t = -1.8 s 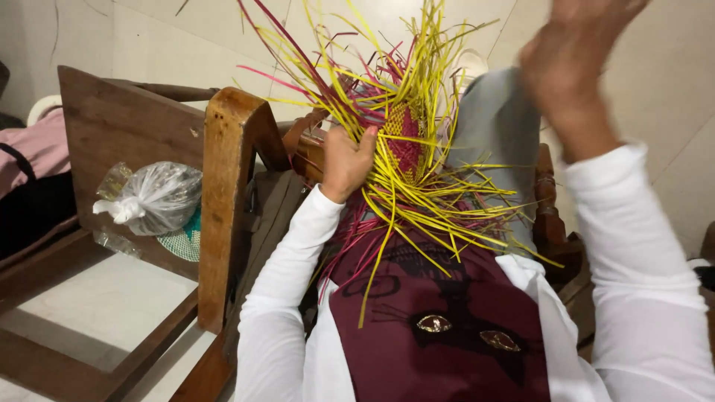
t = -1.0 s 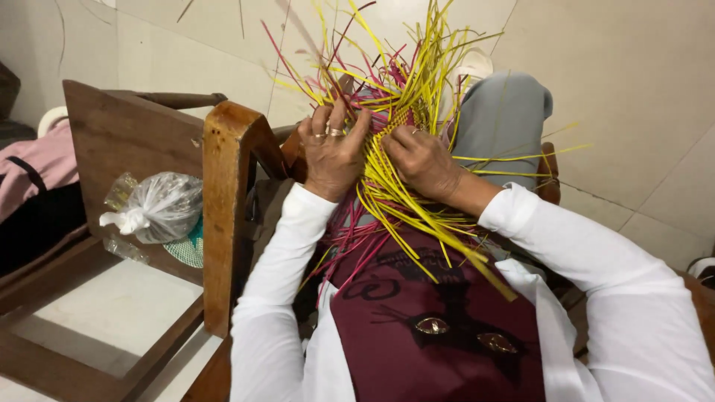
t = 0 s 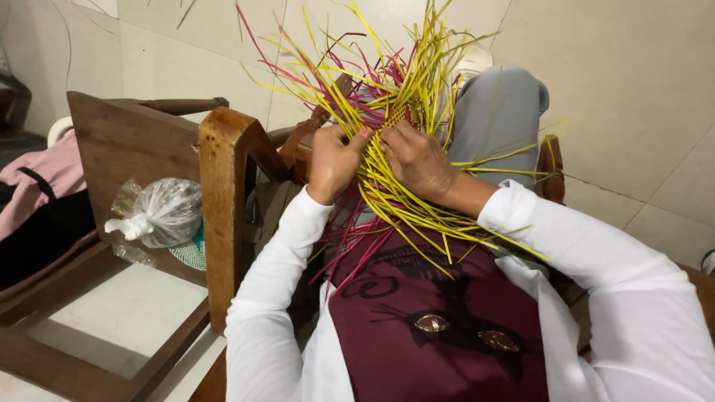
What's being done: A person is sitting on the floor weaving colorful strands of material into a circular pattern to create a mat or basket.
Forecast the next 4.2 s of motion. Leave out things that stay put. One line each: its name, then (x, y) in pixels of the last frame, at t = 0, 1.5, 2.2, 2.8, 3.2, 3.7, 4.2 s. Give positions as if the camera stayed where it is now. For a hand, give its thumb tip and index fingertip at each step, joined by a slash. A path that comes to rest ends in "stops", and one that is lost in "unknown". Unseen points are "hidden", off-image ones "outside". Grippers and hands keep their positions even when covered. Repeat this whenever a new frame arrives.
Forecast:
left hand: (367, 131)/(369, 134) (365, 141)/(372, 139) (360, 142)/(362, 140) (365, 145)/(365, 139) (370, 137)/(355, 125) (374, 141)/(367, 133) (362, 138)/(361, 152)
right hand: (384, 145)/(381, 138) (381, 131)/(376, 137) (375, 154)/(373, 144) (373, 145)/(369, 137) (334, 184)/(332, 187) (389, 139)/(390, 134) (372, 136)/(381, 139)

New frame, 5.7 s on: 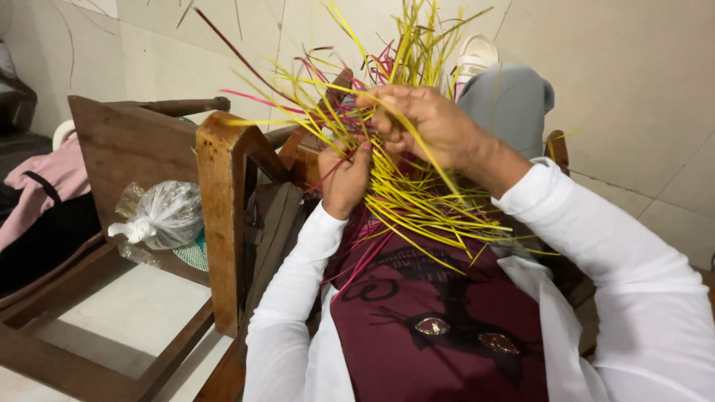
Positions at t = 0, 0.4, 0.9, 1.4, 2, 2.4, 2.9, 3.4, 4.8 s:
right hand: (379, 105)/(363, 109) (378, 156)/(371, 147) (373, 147)/(368, 141) (321, 226)/(316, 231) (376, 147)/(365, 126) (374, 148)/(362, 149) (373, 149)/(358, 154) (374, 103)/(371, 92) (377, 142)/(367, 133)

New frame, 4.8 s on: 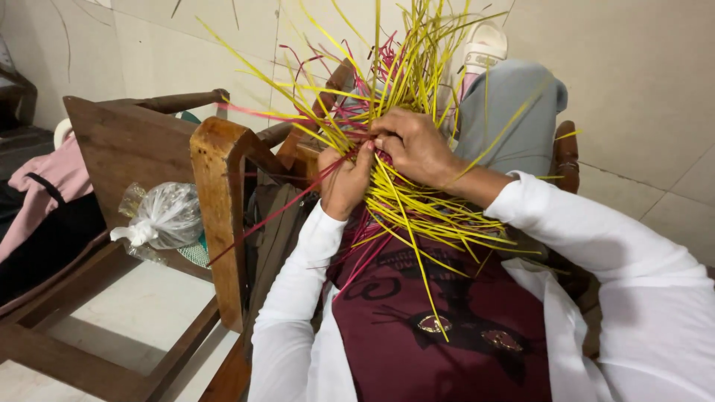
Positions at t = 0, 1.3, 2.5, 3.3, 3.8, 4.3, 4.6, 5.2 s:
right hand: (378, 141)/(368, 132) (356, 138)/(349, 132) (383, 165)/(387, 175) (376, 104)/(374, 111) (373, 155)/(371, 152) (377, 151)/(376, 148) (325, 222)/(330, 225) (380, 147)/(369, 130)

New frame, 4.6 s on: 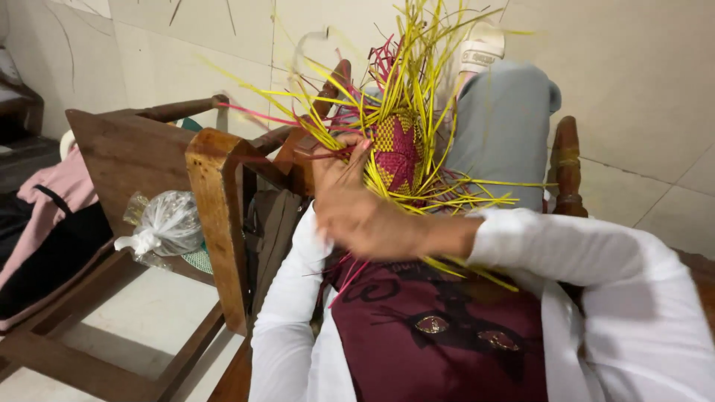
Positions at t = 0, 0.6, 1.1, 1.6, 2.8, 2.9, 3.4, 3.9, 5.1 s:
left hand: (371, 145)/(369, 148) (361, 143)/(367, 145) (367, 148)/(371, 145) (361, 151)/(365, 146) (367, 149)/(360, 137) (372, 152)/(364, 144) (361, 147)/(366, 144) (365, 150)/(369, 150) (354, 154)/(358, 150)
right hand: (320, 226)/(325, 229) (376, 149)/(364, 132) (381, 148)/(367, 154) (372, 142)/(372, 139) (332, 217)/(330, 217) (315, 235)/(313, 235) (383, 148)/(377, 130) (377, 145)/(368, 144) (369, 150)/(354, 135)

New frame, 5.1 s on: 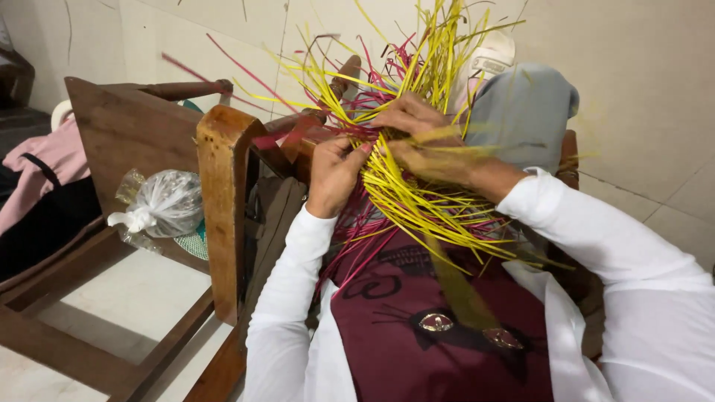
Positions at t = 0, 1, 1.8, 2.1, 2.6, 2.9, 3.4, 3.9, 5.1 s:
left hand: (367, 146)/(372, 142) (360, 156)/(361, 155) (353, 159)/(359, 164) (357, 161)/(363, 161) (359, 160)/(365, 163) (362, 157)/(368, 160) (363, 154)/(369, 156) (366, 151)/(373, 150) (371, 152)/(370, 147)
right hand: (384, 142)/(371, 125) (387, 152)/(392, 144) (365, 155)/(352, 147) (363, 160)/(356, 159) (361, 152)/(356, 140) (364, 158)/(360, 159) (369, 155)/(361, 154) (370, 143)/(367, 144) (379, 152)/(375, 148)

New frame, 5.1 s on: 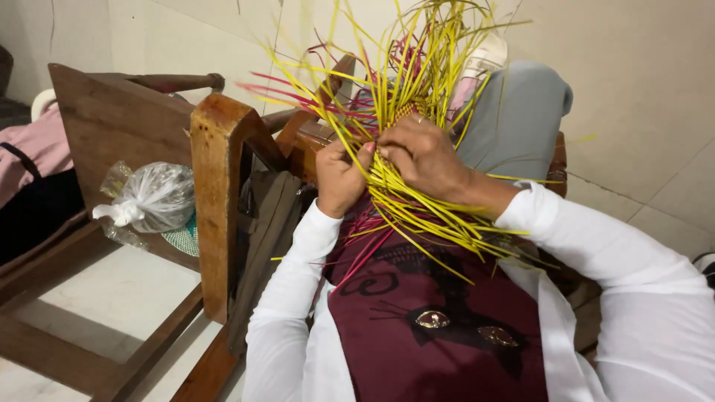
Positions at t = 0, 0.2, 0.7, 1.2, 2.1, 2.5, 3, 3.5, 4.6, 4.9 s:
left hand: (373, 149)/(373, 144) (372, 147)/(374, 146) (378, 137)/(382, 146) (374, 145)/(383, 147) (380, 144)/(383, 146) (382, 142)/(381, 142) (378, 145)/(363, 141) (373, 142)/(373, 141) (360, 150)/(356, 151) (346, 138)/(347, 145)
right hand: (383, 148)/(379, 145) (377, 159)/(374, 158) (389, 171)/(383, 173) (401, 161)/(398, 168) (391, 142)/(381, 136) (381, 136)/(386, 141) (326, 218)/(330, 218) (383, 144)/(373, 126) (389, 142)/(379, 126) (386, 148)/(371, 134)

